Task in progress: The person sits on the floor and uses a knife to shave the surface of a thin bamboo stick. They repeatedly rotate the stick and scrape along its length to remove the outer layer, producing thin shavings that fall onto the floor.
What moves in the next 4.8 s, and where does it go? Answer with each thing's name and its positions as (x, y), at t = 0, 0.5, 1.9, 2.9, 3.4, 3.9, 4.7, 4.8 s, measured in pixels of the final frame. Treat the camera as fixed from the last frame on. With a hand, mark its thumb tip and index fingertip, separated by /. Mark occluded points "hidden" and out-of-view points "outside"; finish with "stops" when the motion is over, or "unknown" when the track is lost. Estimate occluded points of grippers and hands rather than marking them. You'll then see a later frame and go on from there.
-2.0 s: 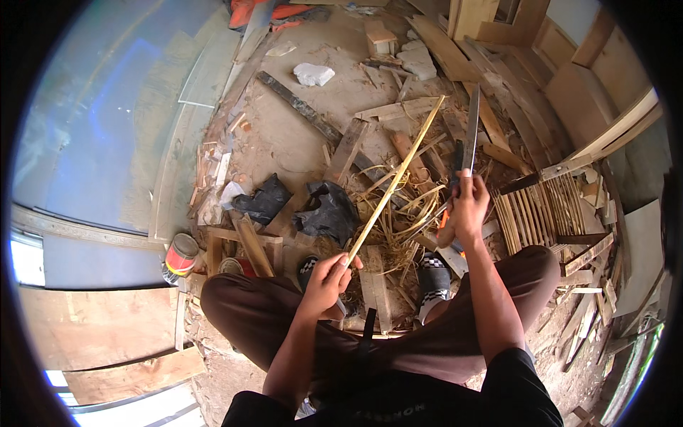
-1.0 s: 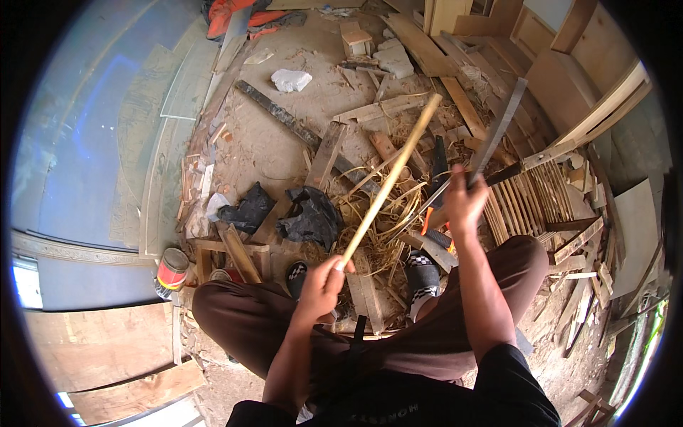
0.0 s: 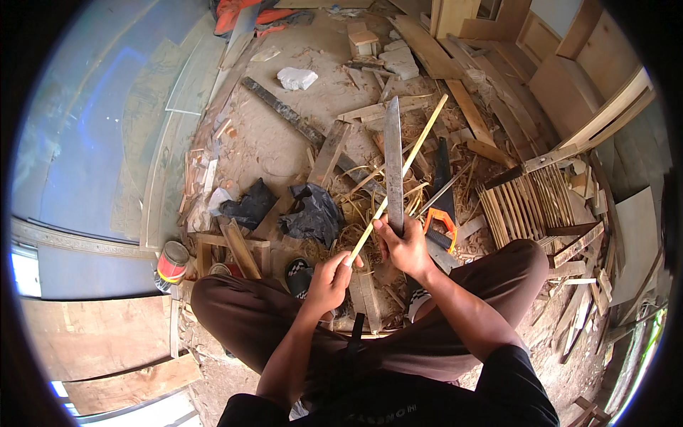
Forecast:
thin bamboo stick: (399, 178) (413, 184) (294, 275) (299, 273) (297, 264) (298, 262) (306, 261) (304, 262)
long knife with wooden handle: (395, 192) (458, 176) (405, 229) (349, 271) (352, 269) (348, 266) (367, 267) (366, 266)
left hand: (350, 259)/(358, 266) (356, 265)/(363, 266) (245, 275)/(273, 287) (251, 288)/(281, 295) (245, 281)/(276, 289) stops
right hand: (377, 221)/(382, 236) (431, 184)/(427, 187) (399, 227)/(392, 238) (359, 283)/(363, 295) (356, 278)/(360, 288) (359, 281)/(361, 288) (368, 274)/(370, 285) (365, 276)/(368, 285)

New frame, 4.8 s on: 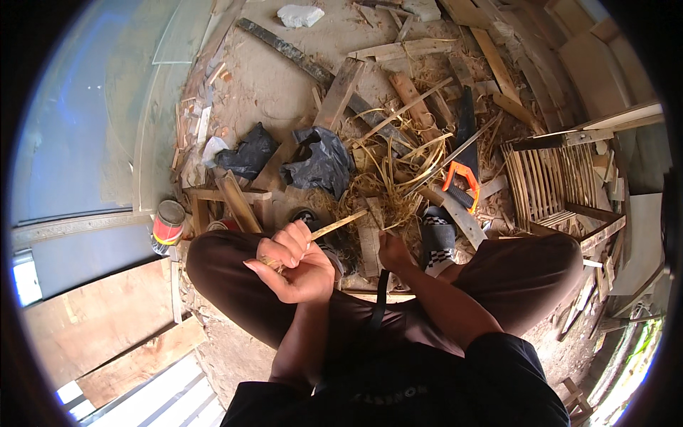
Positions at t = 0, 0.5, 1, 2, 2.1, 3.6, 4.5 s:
thin bamboo stick: (317, 234) (313, 234) (322, 236) (316, 239) (314, 237) (306, 225) (303, 229)
long knife with wooden handle: (378, 221) (340, 210) (346, 212) (366, 216) (361, 210) (365, 213) (371, 218)
left hand: (244, 262)/(286, 265) (235, 259)/(279, 261) (252, 266)/(294, 268) (234, 263)/(284, 273) (234, 261)/(283, 272) (217, 257)/(262, 265) (211, 257)/(251, 271)
right hand: (378, 232)/(379, 242) (356, 230)/(358, 245) (359, 234)/(360, 243) (372, 228)/(370, 239) stops

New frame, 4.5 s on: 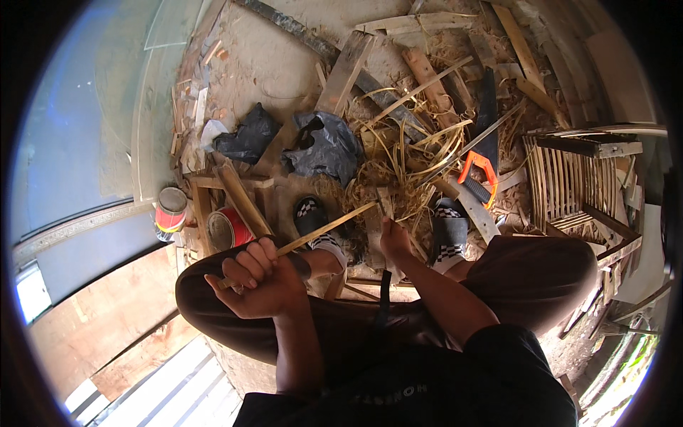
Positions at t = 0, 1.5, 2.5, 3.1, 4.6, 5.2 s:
thin bamboo stick: (303, 240) (305, 249) (229, 144) (263, 136) (304, 200) (303, 190)
long knife with wooden handle: (381, 207) (384, 208) (556, 107) (524, 76) (341, 141) (325, 164)
left hand: (205, 277)/(248, 289) (212, 285)/(254, 293) (90, 244)/(114, 253) (94, 238)/(118, 250) (172, 95)/(201, 87) (198, 71)/(237, 56)
right hand: (381, 217)/(381, 225) (386, 225)/(390, 221) (521, 117)/(511, 127) (483, 115)/(466, 116) (332, 190)/(334, 186) (317, 204)/(321, 196)

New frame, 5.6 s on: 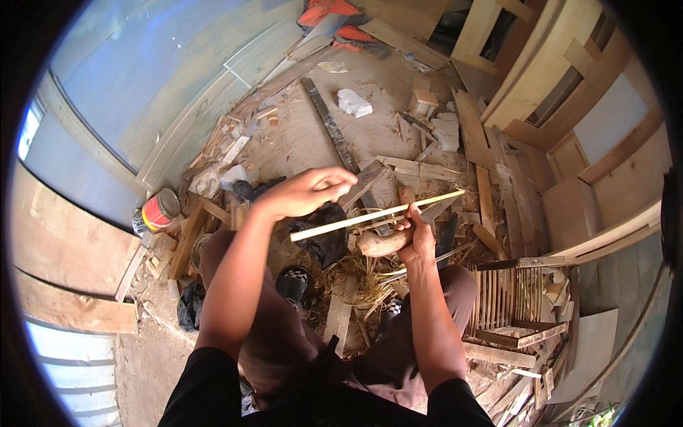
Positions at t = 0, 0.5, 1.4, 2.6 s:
thin bamboo stick: (379, 215) (385, 226) (330, 284) (308, 275)
long knife with wooden handle: (425, 218) (414, 225) (430, 253) (312, 287)
left hand: (347, 186)/(355, 184) (353, 255)/(364, 241) (282, 254)/(296, 289) (247, 264)/(262, 295)
right hand: (415, 206)/(413, 209) (404, 212)/(399, 212) (422, 244)/(418, 243) (327, 309)/(326, 315)

